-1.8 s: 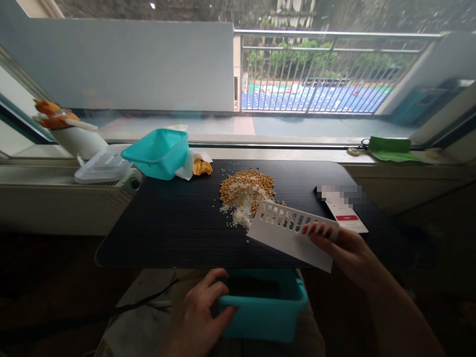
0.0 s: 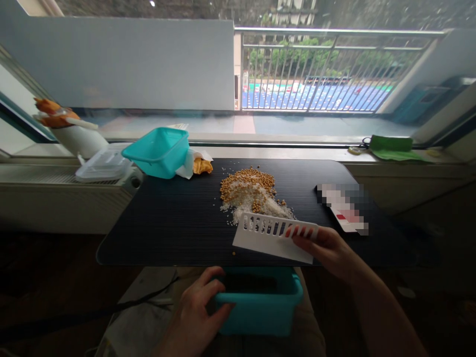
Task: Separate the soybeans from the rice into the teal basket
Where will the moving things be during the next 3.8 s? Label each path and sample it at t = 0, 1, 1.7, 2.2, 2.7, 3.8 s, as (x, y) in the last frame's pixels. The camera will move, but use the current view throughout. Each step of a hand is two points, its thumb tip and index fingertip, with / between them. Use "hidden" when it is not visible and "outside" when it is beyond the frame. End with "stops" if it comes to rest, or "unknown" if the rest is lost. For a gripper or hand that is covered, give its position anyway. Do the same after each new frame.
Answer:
white slotted plastic scraper: (275, 237) (293, 210) (301, 227) (305, 240) (296, 218) (294, 221)
right hand: (293, 236)/(283, 236) (307, 210)/(300, 209) (317, 225)/(310, 223) (327, 242)/(317, 240) (310, 219)/(305, 216) (308, 216)/(302, 215)

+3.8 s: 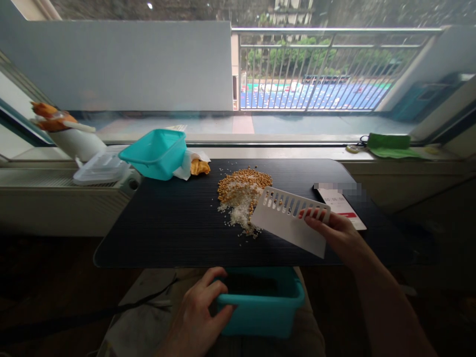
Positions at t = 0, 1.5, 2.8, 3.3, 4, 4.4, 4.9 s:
white slotted plastic scraper: (292, 220) (290, 227) (282, 229) (277, 235) (294, 232) (290, 230) (295, 230)
right hand: (305, 216)/(299, 215) (307, 220)/(300, 221) (299, 224)/(293, 224) (294, 231)/(286, 231) (312, 231)/(309, 229) (306, 229)/(300, 228) (312, 231)/(307, 230)

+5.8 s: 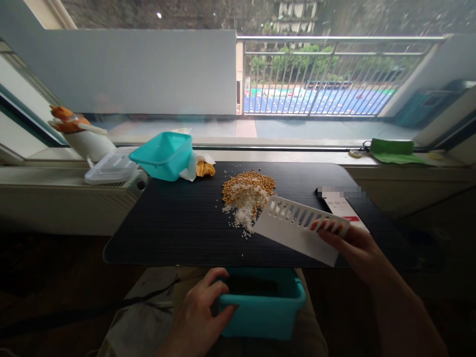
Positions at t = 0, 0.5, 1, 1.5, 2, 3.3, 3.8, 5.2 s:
white slotted plastic scraper: (300, 228) (292, 218) (294, 224) (297, 228) (301, 244) (296, 227) (294, 237) (308, 226)
teal plastic basket: (260, 301) (259, 301) (259, 300) (259, 300) (259, 300) (250, 303) (254, 302) (255, 301)
left hand: (227, 301)/(228, 306) (224, 303)/(227, 304) (225, 301)/(227, 304) (225, 300)/(228, 304) (226, 299)/(228, 302) (215, 301)/(219, 304) (221, 298)/(224, 303) (222, 301)/(224, 304)
right hand: (322, 227)/(315, 225) (307, 213)/(303, 213) (311, 220)/(307, 220) (313, 230)/(307, 226) (320, 243)/(311, 241) (310, 228)/(305, 226) (311, 239)/(307, 238) (324, 228)/(321, 226)

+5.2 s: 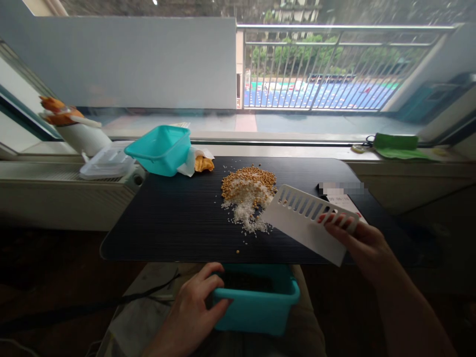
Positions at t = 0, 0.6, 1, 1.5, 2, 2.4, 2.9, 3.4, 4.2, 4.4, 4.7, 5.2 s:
white slotted plastic scraper: (309, 222) (303, 220) (292, 222) (289, 233) (282, 248) (284, 232) (301, 217) (297, 221) (274, 253) (302, 220) (300, 211) (291, 211)
teal plastic basket: (254, 297) (254, 297) (254, 297) (255, 297) (255, 297) (253, 297) (253, 296) (254, 296) (239, 295) (244, 296) (253, 297) (252, 296)
left hand: (221, 297)/(223, 300) (220, 296)/(223, 299) (220, 296)/(222, 300) (221, 295)/(223, 298) (221, 294)/(224, 299) (220, 295)/(224, 298) (219, 295)/(222, 298) (219, 296)/(223, 298) (209, 293)/(207, 300) (209, 296)/(211, 299) (219, 296)/(222, 299) (218, 296)/(222, 298)
right hand: (327, 225)/(322, 222) (321, 219)/(315, 217) (308, 217)/(304, 217) (308, 229)/(302, 231) (300, 244)/(291, 245) (303, 233)/(297, 232) (315, 217)/(312, 215) (312, 221)/(309, 219) (292, 248)/(284, 249) (316, 220)/(312, 219) (311, 207)/(308, 205) (304, 207)/(301, 206)

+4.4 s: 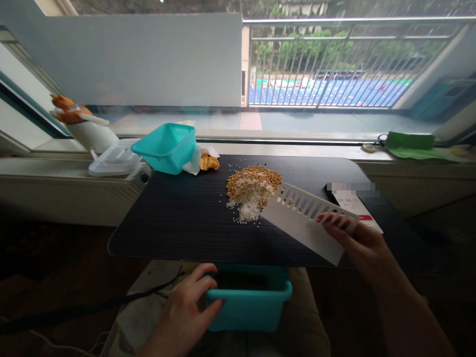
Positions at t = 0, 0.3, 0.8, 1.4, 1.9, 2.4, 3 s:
white slotted plastic scraper: (309, 221) (306, 212) (298, 211) (308, 227) (302, 260) (290, 252) (297, 214)
teal plastic basket: (248, 297) (257, 298) stops
left hand: (213, 296)/(215, 299) (222, 296)/(226, 299) stops
right hand: (324, 222)/(320, 220) (319, 208)/(315, 206) (312, 207)/(307, 206) (325, 224)/(320, 221) (323, 255)/(312, 253) (311, 249)/(301, 249) (310, 213)/(309, 210)

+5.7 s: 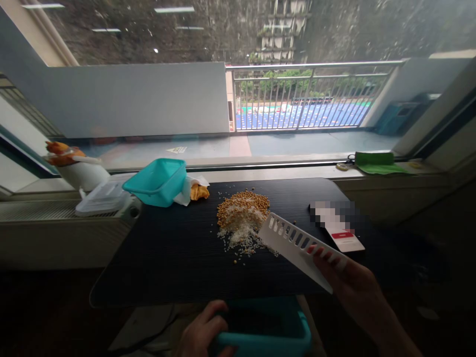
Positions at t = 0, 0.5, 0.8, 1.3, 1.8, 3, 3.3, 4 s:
white slotted plastic scraper: (300, 250) (246, 274) (297, 279) (377, 286) (324, 264) (296, 251) (284, 250) (288, 263)
teal plastic basket: hidden (202, 336) (273, 339) (323, 344) (294, 345) (263, 344) (258, 343) (258, 341)
right hand: (312, 259)/(305, 251) (258, 280)/(250, 280) unknown

